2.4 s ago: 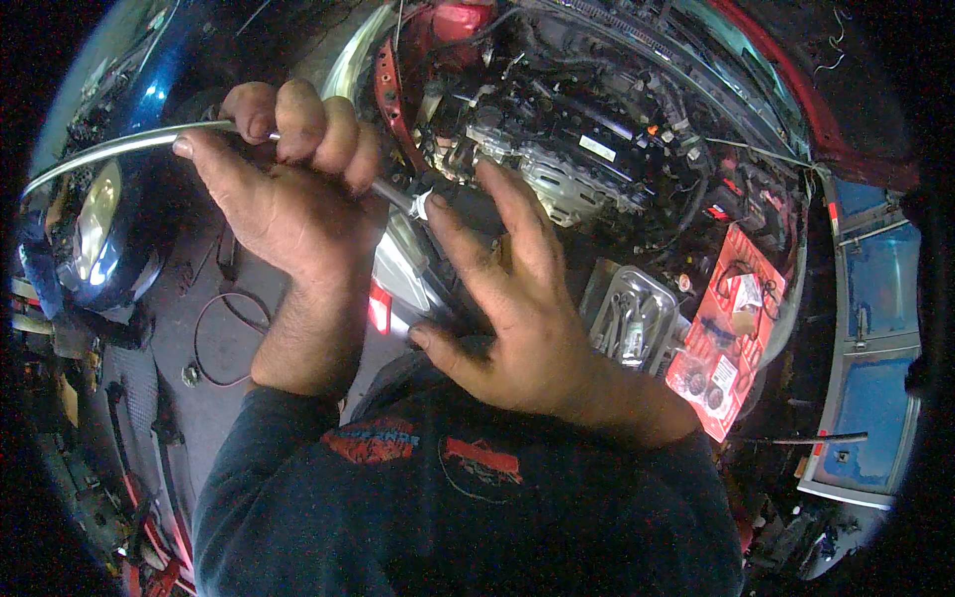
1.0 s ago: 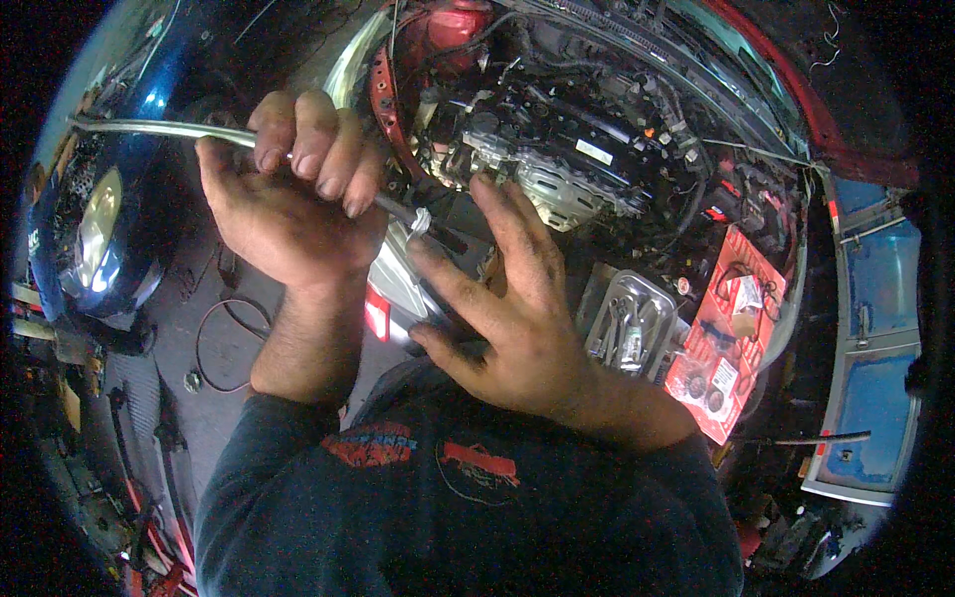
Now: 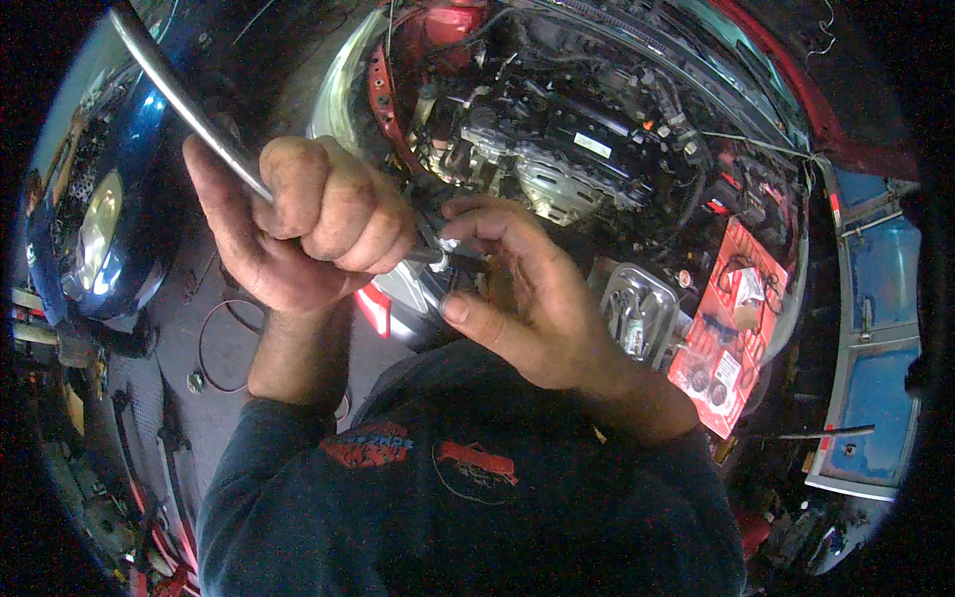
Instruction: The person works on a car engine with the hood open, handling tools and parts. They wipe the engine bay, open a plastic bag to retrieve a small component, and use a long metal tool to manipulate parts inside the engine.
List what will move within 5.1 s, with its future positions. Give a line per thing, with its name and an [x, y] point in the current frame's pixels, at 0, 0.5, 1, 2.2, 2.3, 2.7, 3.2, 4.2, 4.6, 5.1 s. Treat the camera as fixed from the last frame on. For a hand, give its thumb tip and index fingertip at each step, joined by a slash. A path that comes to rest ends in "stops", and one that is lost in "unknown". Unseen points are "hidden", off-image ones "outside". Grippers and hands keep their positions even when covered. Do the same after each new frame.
bent metal dipstick tube: [246, 175] [245, 150] [274, 105] [241, 136] [230, 135] [237, 146] [276, 84] [259, 133] [173, 196] hidden
left hand: [193, 144]/[281, 237] [193, 122]/[274, 196] [271, 83]/[298, 135] [228, 109]/[278, 169] [220, 111]/[269, 161] [245, 118]/[268, 156] [294, 89]/[309, 131] [276, 132]/[303, 128] [201, 206]/[223, 184] [160, 194]/[176, 210]
right hand: [450, 309]/[452, 229] [436, 330]/[444, 239] [473, 321]/[481, 235] [420, 333]/[432, 242] [433, 344]/[441, 261] [514, 304]/[529, 276] [514, 311]/[517, 299] [673, 210]/[686, 199] [748, 103]/[750, 103] [754, 96]/[752, 91]

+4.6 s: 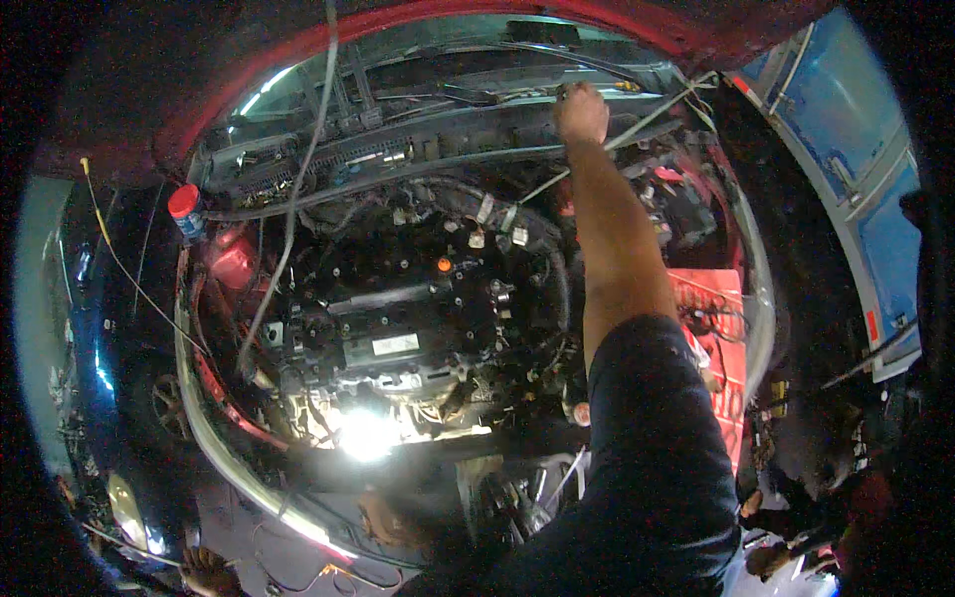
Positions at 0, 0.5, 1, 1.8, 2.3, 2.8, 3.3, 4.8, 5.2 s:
bent metal dipstick tube: [161, 560] hidden hidden [158, 543] [136, 543] [151, 582] outside hidden hidden
thin flat metal strip: hidden [489, 97] [479, 60] [507, 292] [524, 595] hidden [151, 573] outside outside
left hand: [178, 557]/[179, 537] [154, 545]/[169, 554] [147, 535]/[162, 542] [141, 527]/[139, 503] [125, 533]/[127, 537] [144, 578]/[146, 585] unknown
right hand: [564, 100]/[568, 95] [572, 75]/[568, 69] [568, 64]/[561, 55] [685, 270]/[681, 243] [471, 590]/[461, 548] unknown

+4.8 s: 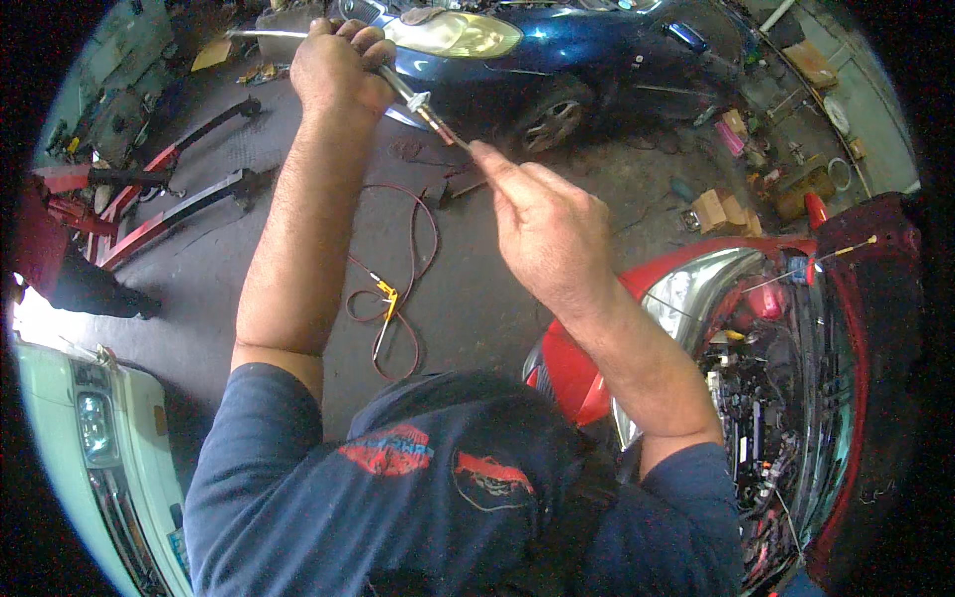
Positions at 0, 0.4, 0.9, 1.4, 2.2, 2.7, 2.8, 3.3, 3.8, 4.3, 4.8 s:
bent metal dipstick tube: [336, 42] [325, 42] [336, 21] [344, 16] [345, 44] [352, 29] [345, 24] [348, 31] [362, 52] [378, 38] [350, 22]
thin flat metal strip: [500, 172] [492, 166] [488, 237] [524, 230] [532, 164] [523, 184] [537, 201] [539, 213] [568, 222] [559, 241] [571, 242]
left hand: [326, 13]/[335, 21] [326, 16]/[322, 26] outside/[307, 24] outside/[323, 22] [337, 23]/[339, 36] [344, 6]/[334, 28] [345, 6]/[332, 30] [355, 12]/[341, 30] [357, 37]/[354, 46] [377, 19]/[373, 34] [339, 8]/[340, 28]
right hand: [495, 189]/[476, 150] [495, 175]/[465, 135] [473, 194]/[428, 170] [507, 207]/[468, 170] [515, 151]/[495, 135] [511, 175]/[485, 164] [508, 181]/[483, 168] [511, 189]/[487, 170] [558, 208]/[536, 188] [541, 224]/[517, 200] [567, 227]/[536, 209]

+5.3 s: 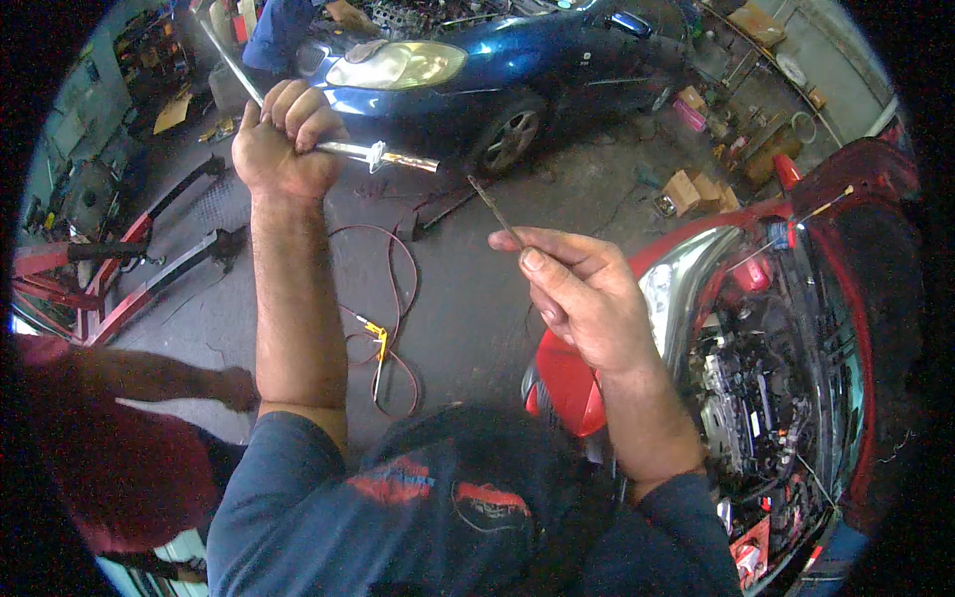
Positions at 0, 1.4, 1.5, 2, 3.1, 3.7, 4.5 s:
bent metal dipstick tube: [258, 99] [345, 78] [347, 79] [373, 60] [331, 61] [293, 88] [341, 93]
thin flat metal strip: [537, 266] [560, 269] [553, 268] [569, 273] [580, 291] [582, 298] [586, 281]
left hand: [253, 88]/[260, 118] [344, 61]/[351, 100] [341, 62]/[348, 101] [362, 36]/[369, 80] [319, 42]/[332, 92] [258, 75]/[309, 123] [320, 56]/[356, 106]
right hand: [528, 255]/[498, 242] [529, 250]/[506, 248] [527, 252]/[505, 251] [546, 260]/[534, 251] [560, 285]/[548, 257] [566, 290]/[549, 255] [568, 270]/[556, 246]

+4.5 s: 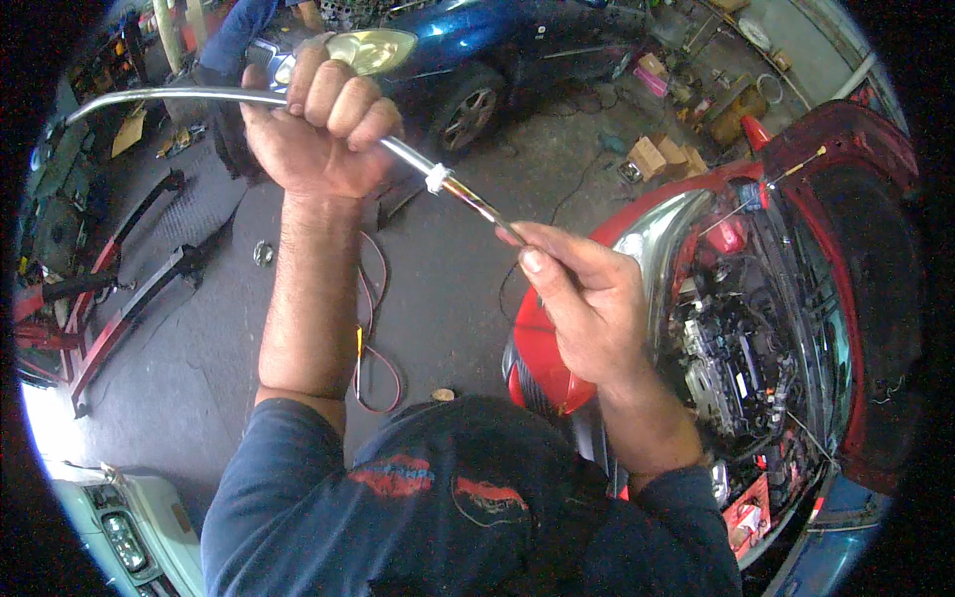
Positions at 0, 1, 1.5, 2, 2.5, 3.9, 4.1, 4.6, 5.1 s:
bent metal dipstick tube: [269, 99] [284, 114] [309, 120] [323, 118] [280, 127] [343, 92] [350, 89] [315, 100] [306, 112]
thin flat metal strip: [552, 269] [538, 263] [575, 253] [591, 233] [567, 276] [554, 270] [542, 279] [553, 314] [530, 317]
left hand: [243, 62]/[285, 109] [270, 73]/[303, 123] [309, 90]/[330, 122] [325, 81]/[351, 120] [273, 91]/[296, 125] [335, 84]/[359, 105] [330, 82]/[356, 104] [307, 84]/[317, 117] [294, 91]/[312, 134]
right hand: [530, 260]/[516, 233] [525, 257]/[510, 234] [561, 243]/[555, 222] [582, 228]/[575, 200] [557, 264]/[548, 239] [535, 264]/[526, 250] [538, 261]/[530, 249] [525, 296]/[506, 295] [499, 299]/[487, 308]

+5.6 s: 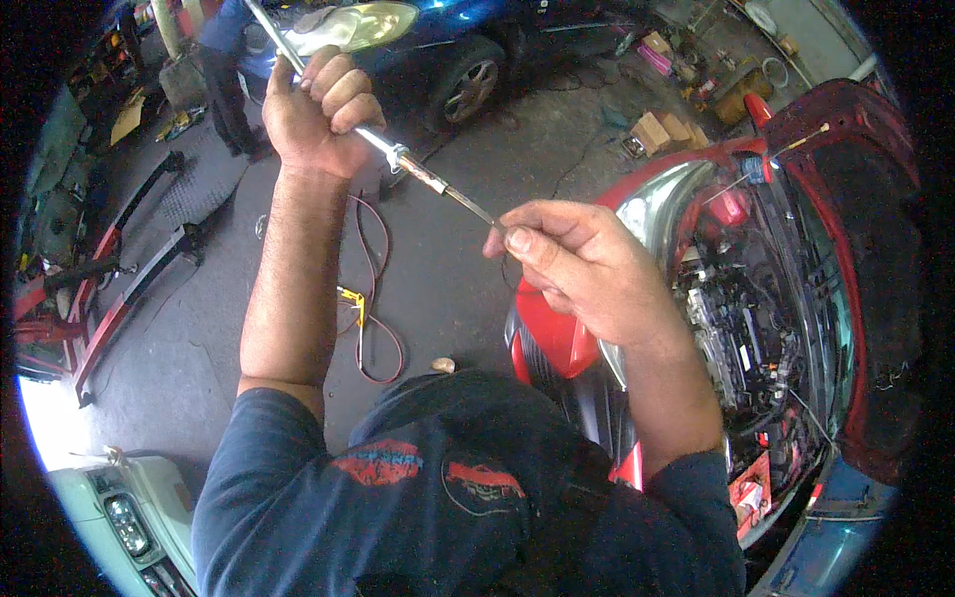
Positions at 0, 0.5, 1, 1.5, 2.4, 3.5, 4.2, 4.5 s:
bent metal dipstick tube: [294, 61] [340, 48] [378, 59] [395, 92] [289, 189] [228, 445] [247, 344] [311, 293]
thin flat metal strip: [537, 258] [528, 238] [548, 231] [609, 264] [669, 325] hidden hidden hidden
left hand: [289, 46]/[307, 84] [308, 22]/[339, 74] [367, 42]/[382, 80] [408, 85]/[424, 127] [321, 220]/[316, 196] [231, 448]/[247, 444] [260, 355]/[268, 366] [314, 317]/[316, 327]
right hand: [506, 229]/[492, 253] [503, 222]/[497, 240] [535, 223]/[534, 226] [599, 239]/[586, 240] [666, 328]/[665, 329] [665, 355]/[670, 342] [512, 389]/[510, 374] [543, 334]/[542, 323]

